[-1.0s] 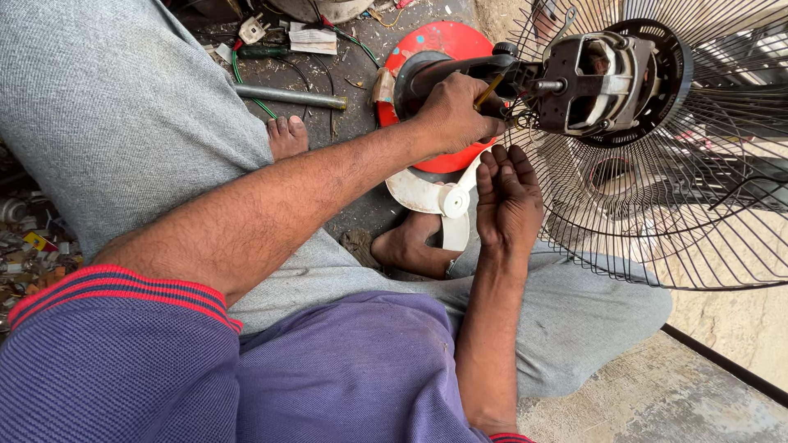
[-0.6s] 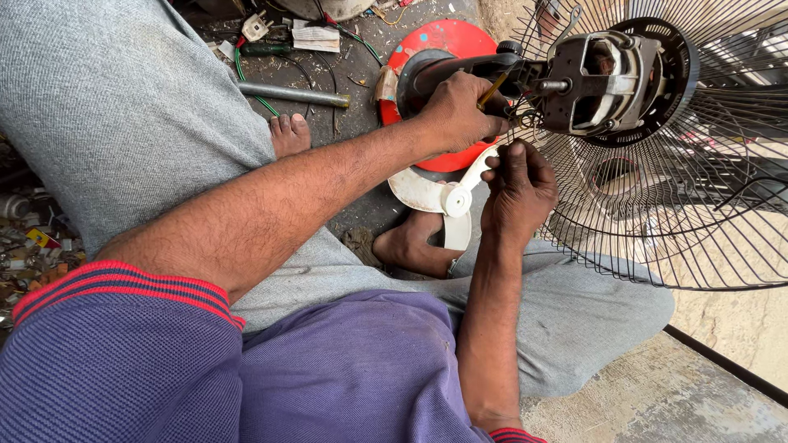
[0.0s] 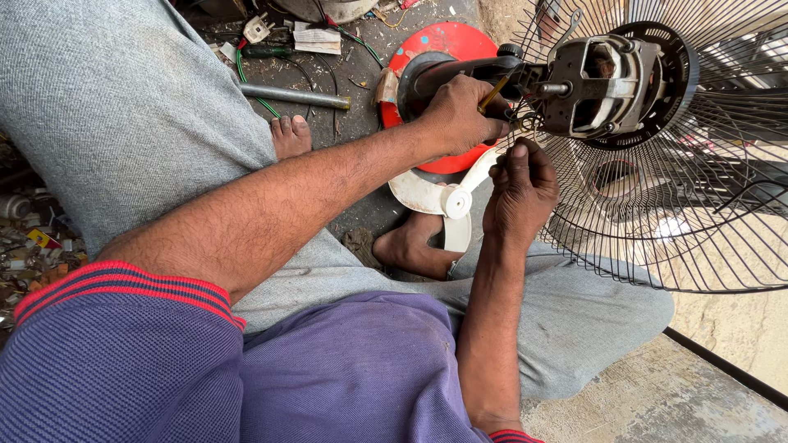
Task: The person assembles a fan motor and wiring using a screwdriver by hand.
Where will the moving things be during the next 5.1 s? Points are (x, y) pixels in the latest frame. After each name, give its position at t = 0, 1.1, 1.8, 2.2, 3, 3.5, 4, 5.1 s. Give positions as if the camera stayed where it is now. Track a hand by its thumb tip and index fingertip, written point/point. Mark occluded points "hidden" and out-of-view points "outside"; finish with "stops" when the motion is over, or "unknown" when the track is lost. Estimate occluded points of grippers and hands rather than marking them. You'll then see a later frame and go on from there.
right hand: (521, 146)/(519, 140) (512, 136)/(549, 131) (513, 136)/(548, 128) (510, 135)/(548, 127) (513, 134)/(527, 123) (513, 133)/(520, 116) stops

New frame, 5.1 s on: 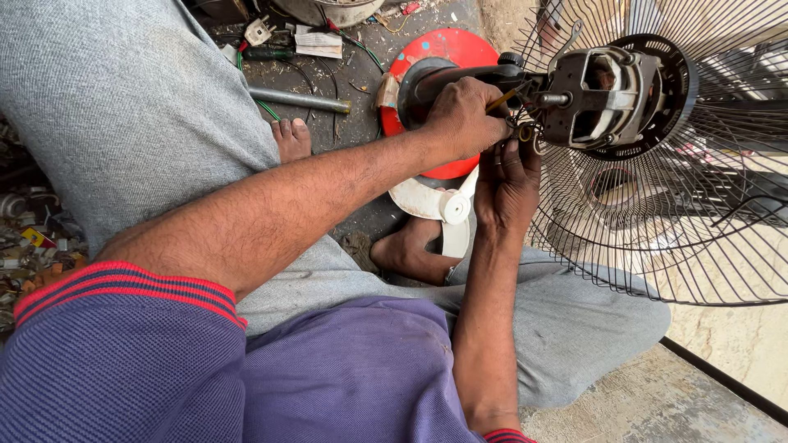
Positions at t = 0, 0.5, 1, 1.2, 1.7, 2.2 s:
yellow screwdriver: (505, 97) (498, 91) (496, 87) (480, 77) (512, 132) hidden
left hand: (506, 125)/(499, 120) (507, 123)/(499, 116) (499, 121)/(493, 111) (473, 118)/(474, 117) (482, 126)/(484, 112) (512, 131)/(505, 124)

